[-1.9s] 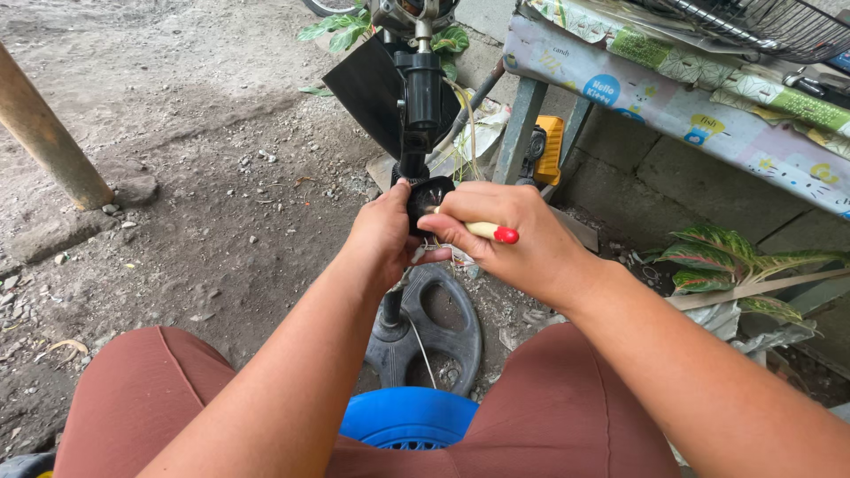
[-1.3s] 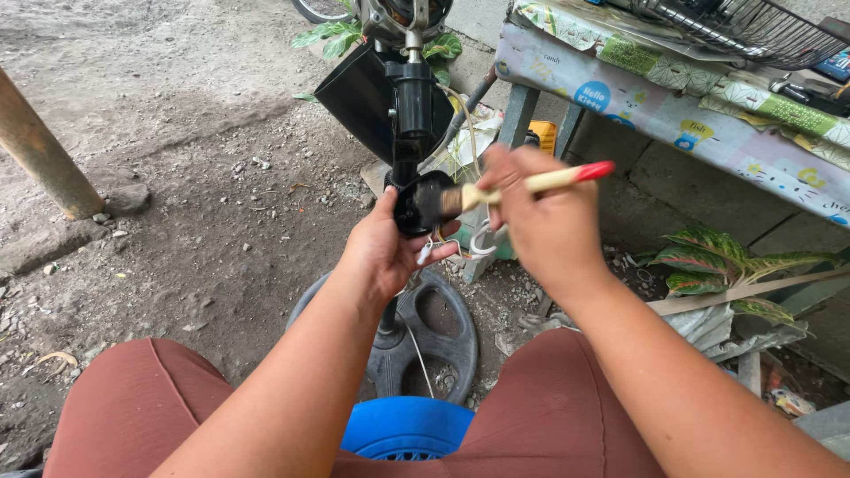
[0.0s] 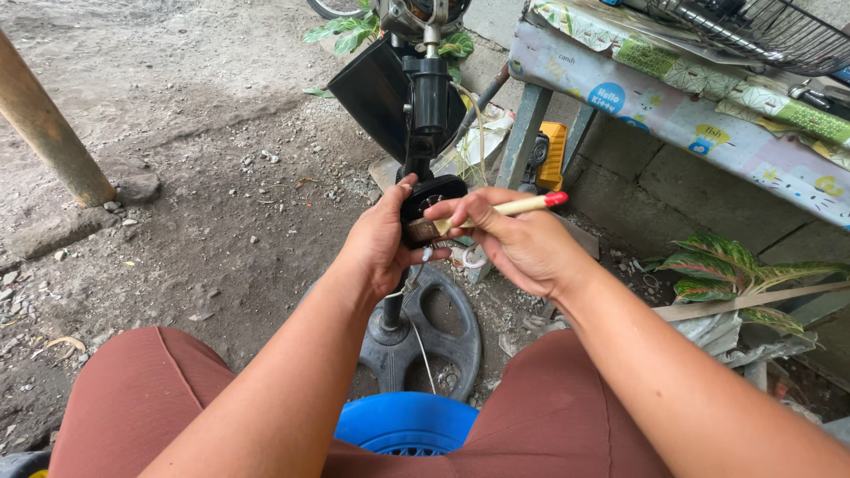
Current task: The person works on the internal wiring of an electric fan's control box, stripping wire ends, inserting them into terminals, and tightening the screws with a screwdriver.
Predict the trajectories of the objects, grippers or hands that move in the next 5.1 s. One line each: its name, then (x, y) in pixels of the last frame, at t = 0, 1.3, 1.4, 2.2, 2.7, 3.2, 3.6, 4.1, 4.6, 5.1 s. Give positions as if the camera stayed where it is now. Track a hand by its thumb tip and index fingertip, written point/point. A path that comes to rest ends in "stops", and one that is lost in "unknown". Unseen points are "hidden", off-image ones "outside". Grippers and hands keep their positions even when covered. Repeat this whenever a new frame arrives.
black fan control box with wires: (432, 203) (436, 189) (440, 187) (508, 184) (513, 184) (518, 180) (525, 178) (515, 172) (484, 182) (455, 182)
red-tipped wooden paintbrush: (483, 214) (492, 207) (491, 193) outside outside outside hidden hidden hidden hidden
left hand: (403, 185)/(419, 176) (396, 172)/(436, 183) (402, 169)/(443, 177) (519, 189)/(499, 166) (527, 188)/(509, 166) (525, 171)/(510, 165) (534, 168)/(518, 160) (505, 160)/(507, 154) (446, 177)/(471, 163) (420, 179)/(435, 151)
right hand: (470, 201)/(456, 221) (506, 176)/(492, 189) (543, 173)/(526, 181) outside outside outside outside (550, 173)/(536, 167) (517, 183)/(516, 171) (484, 207)/(492, 191)

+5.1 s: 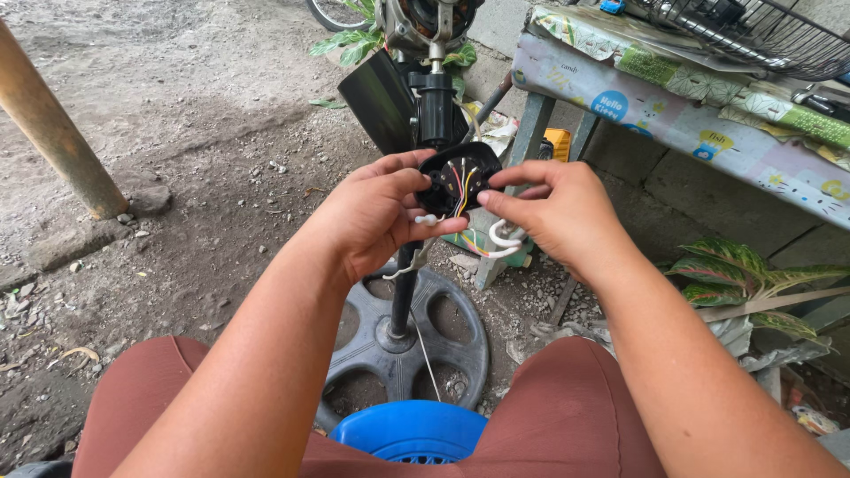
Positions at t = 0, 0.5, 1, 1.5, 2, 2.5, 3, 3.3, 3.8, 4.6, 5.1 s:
black fan control box with wires: (458, 181) (452, 190) (455, 187) (463, 191) (468, 189) (468, 187) (464, 191) (467, 193) (468, 195) (457, 195) (512, 188)
left hand: (425, 178)/(438, 152) (424, 179)/(430, 169) (422, 180)/(427, 167) (440, 203)/(444, 176) (444, 197)/(457, 174) (446, 194)/(456, 182) (424, 173)/(454, 181) (428, 176)/(457, 187) (429, 177)/(453, 186) (446, 188)/(444, 183) (518, 180)/(498, 172)
right hand: (487, 204)/(494, 189) (474, 209)/(487, 203) (486, 196)/(491, 188) (489, 188)/(488, 184) (495, 183)/(495, 179) (496, 175)/(493, 175) (476, 212)/(497, 196) (460, 216)/(497, 198) (456, 217)/(497, 204) (490, 198)/(494, 183) (700, 119)/(704, 113)

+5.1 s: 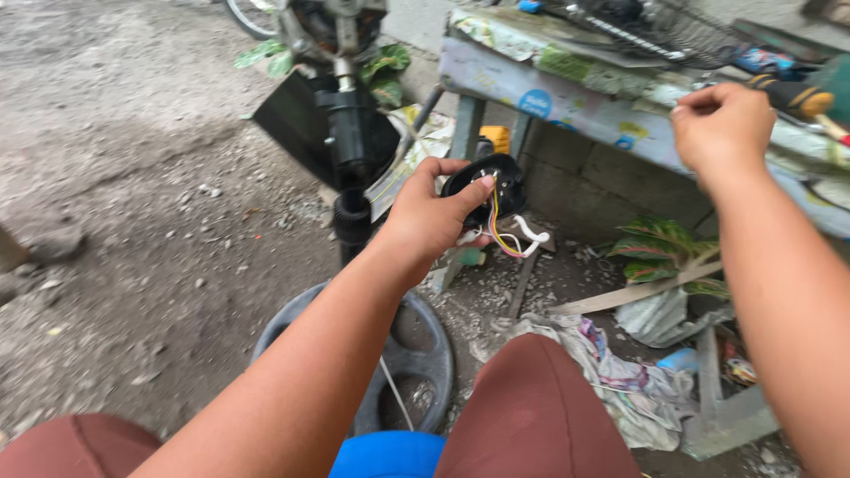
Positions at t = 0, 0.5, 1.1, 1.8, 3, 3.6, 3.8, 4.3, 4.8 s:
black fan control box with wires: (486, 190) (512, 181) (522, 181) (528, 176) (520, 169) (505, 164) (495, 167) (483, 167) (481, 165)
small metal screw: hidden hidden hidden hidden (773, 73) (566, 154) (537, 156) (512, 161) (516, 159)
left hand: (490, 182)/(472, 174) (516, 174)/(495, 166) (526, 171)/(504, 165) (532, 166)/(510, 161) (519, 157)/(499, 157) (500, 152)/(485, 152) (492, 156)/(478, 154) (486, 157)/(469, 149) (489, 160)/(468, 146)
right hand: (679, 112)/(682, 106) (738, 101)/(731, 92) (747, 118)/(754, 107) (769, 114)/(778, 106) (781, 66)/(793, 75) (584, 149)/(577, 154) (549, 157)/(543, 153) (522, 164)/(519, 153) (522, 161)/(518, 153)

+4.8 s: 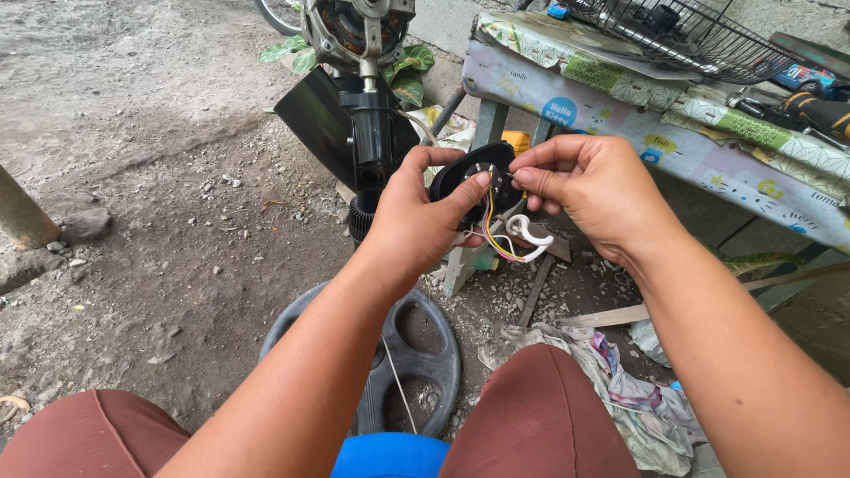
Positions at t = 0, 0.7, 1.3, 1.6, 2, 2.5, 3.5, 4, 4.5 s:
left hand: (486, 178)/(463, 161) (483, 186)/(465, 163) (493, 197)/(470, 157) (490, 200)/(469, 159) (489, 205)/(463, 154) (485, 207)/(466, 155) (484, 200)/(461, 152) (488, 210)/(464, 154) (478, 171)/(466, 148)

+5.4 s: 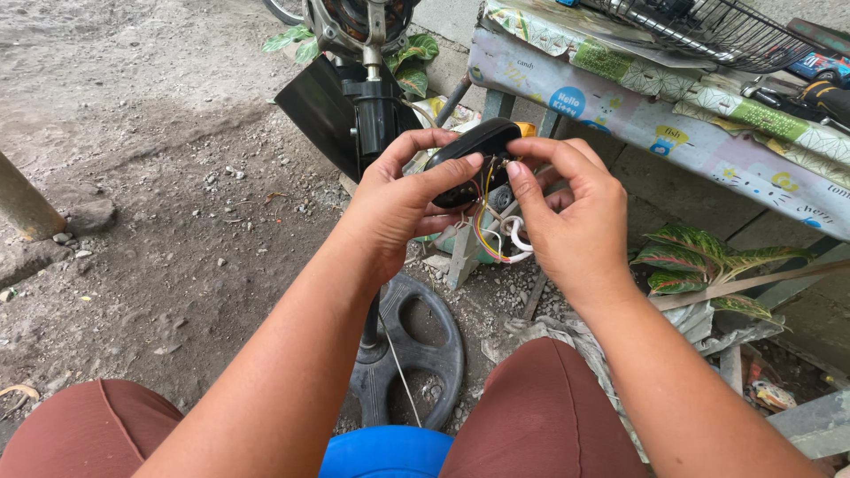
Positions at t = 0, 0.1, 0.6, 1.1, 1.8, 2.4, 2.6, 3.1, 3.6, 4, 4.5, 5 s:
black fan control box with wires: (473, 162) (473, 162) (479, 161) (489, 152) (498, 153) (499, 156) (499, 155) (499, 152) (494, 154) (484, 181) (493, 180) (490, 188)
left hand: (472, 163)/(455, 144) (472, 163)/(456, 146) (476, 158)/(459, 143) (490, 153)/(470, 135) (497, 155)/(480, 132) (496, 164)/(481, 138) (499, 161)/(484, 133) (495, 155)/(482, 127) (475, 166)/(464, 137) (473, 119)/(477, 157) (475, 127)/(463, 155) (485, 126)/(485, 166)
right hand: (511, 170)/(510, 151) (510, 172)/(509, 151) (516, 178)/(516, 162) (525, 177)/(524, 161) (530, 170)/(534, 162) (535, 176)/(536, 168) (541, 173)/(538, 166) (543, 166)/(558, 165) (533, 163)/(537, 157) (511, 170)/(525, 164) (520, 175)/(526, 165) (511, 188)/(512, 173)

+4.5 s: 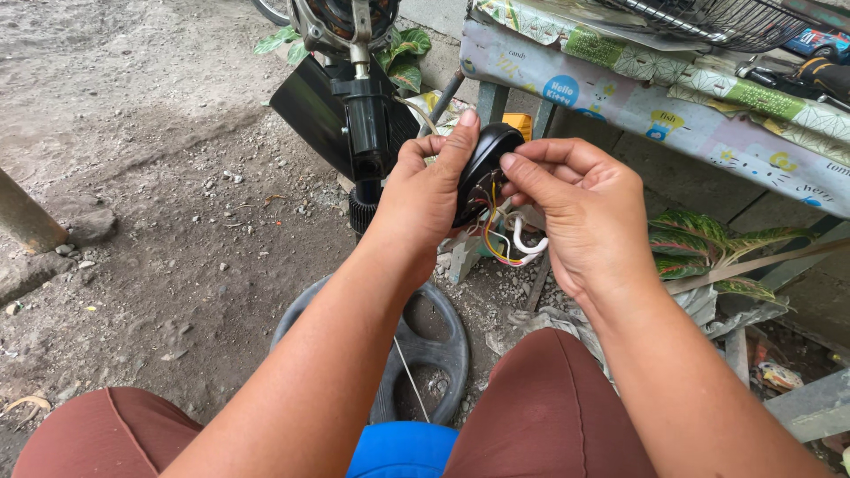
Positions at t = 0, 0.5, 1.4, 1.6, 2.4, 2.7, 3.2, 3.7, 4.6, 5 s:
left hand: (466, 117)/(456, 146) (476, 115)/(478, 157) (491, 126)/(454, 158) (486, 126)/(456, 160) (486, 128)/(456, 160) (475, 124)/(471, 162) (469, 120)/(471, 157) (464, 115)/(488, 170) (473, 119)/(487, 178) (473, 121)/(473, 169)
right hand: (512, 164)/(519, 153) (504, 178)/(505, 162) (500, 176)/(497, 172) (501, 179)/(495, 177) (499, 174)/(496, 178) (498, 169)/(496, 178) (494, 167)/(498, 166) stops

